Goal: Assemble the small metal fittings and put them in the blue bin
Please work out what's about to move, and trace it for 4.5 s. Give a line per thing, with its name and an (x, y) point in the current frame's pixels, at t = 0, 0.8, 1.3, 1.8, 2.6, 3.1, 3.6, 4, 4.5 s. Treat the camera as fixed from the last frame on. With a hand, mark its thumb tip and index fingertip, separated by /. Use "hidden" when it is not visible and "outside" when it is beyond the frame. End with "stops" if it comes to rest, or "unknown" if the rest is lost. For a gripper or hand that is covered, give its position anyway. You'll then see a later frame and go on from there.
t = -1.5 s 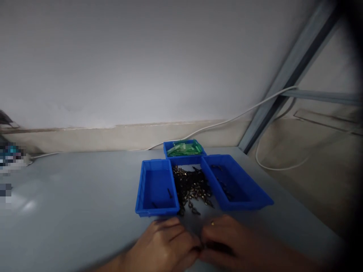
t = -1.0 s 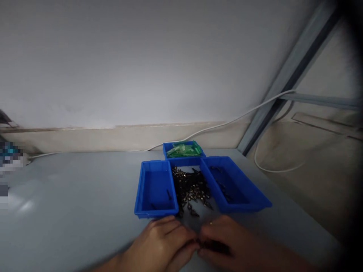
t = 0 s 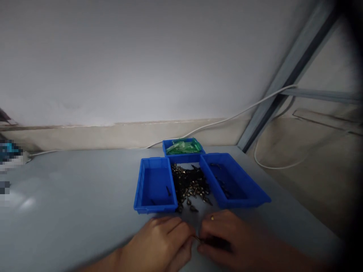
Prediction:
small dark metal fitting: (197, 238) (202, 247) (202, 243) (200, 239) (200, 243) (200, 240) (203, 244) (203, 245) (218, 184)
left hand: (193, 241)/(189, 249) (198, 247)/(194, 254) (196, 240)/(193, 252) (195, 242)/(188, 251) (197, 242)/(191, 249) (194, 243)/(191, 254) (193, 242)/(190, 255) (190, 240)/(189, 253) (191, 239)/(182, 251)
right hand: (200, 245)/(206, 254) (202, 257)/(199, 247) (203, 244)/(202, 248) (202, 238)/(200, 243) (199, 248)/(208, 256) (197, 247)/(200, 238) (200, 254)/(200, 246) (201, 251)/(193, 244) (217, 183)/(212, 182)

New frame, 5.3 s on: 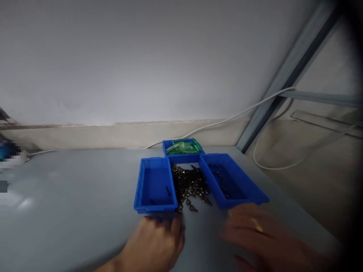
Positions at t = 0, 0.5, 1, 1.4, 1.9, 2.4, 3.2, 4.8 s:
small dark metal fitting: (193, 208) (192, 208) (193, 222) (195, 237) (195, 234) (193, 230) (195, 234) (197, 231)
left hand: (176, 231)/(179, 229) (179, 231)/(183, 224) (190, 240)/(186, 247) (195, 246)/(188, 246) (197, 245)/(187, 249) (194, 235)/(185, 248) (193, 237)/(187, 252) unknown
right hand: (228, 247)/(219, 242) (202, 217)/(188, 211) unknown

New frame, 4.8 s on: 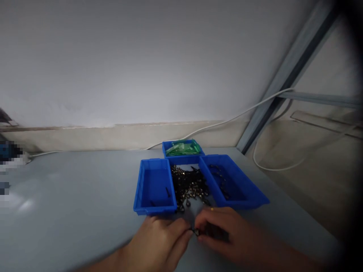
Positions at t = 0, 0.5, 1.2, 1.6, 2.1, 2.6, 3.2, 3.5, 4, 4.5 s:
small dark metal fitting: (196, 232) (197, 231) (195, 235) (196, 239) (195, 239) (200, 244) (193, 234) (194, 238) (192, 236) (193, 233)
right hand: (198, 235)/(196, 235) (198, 237)/(203, 240) (194, 237)/(202, 246) (198, 244)/(201, 251) (201, 237)/(202, 247) (195, 241)/(200, 255) (194, 233)/(198, 243) (195, 238)/(200, 249) (198, 235)/(198, 245) unknown

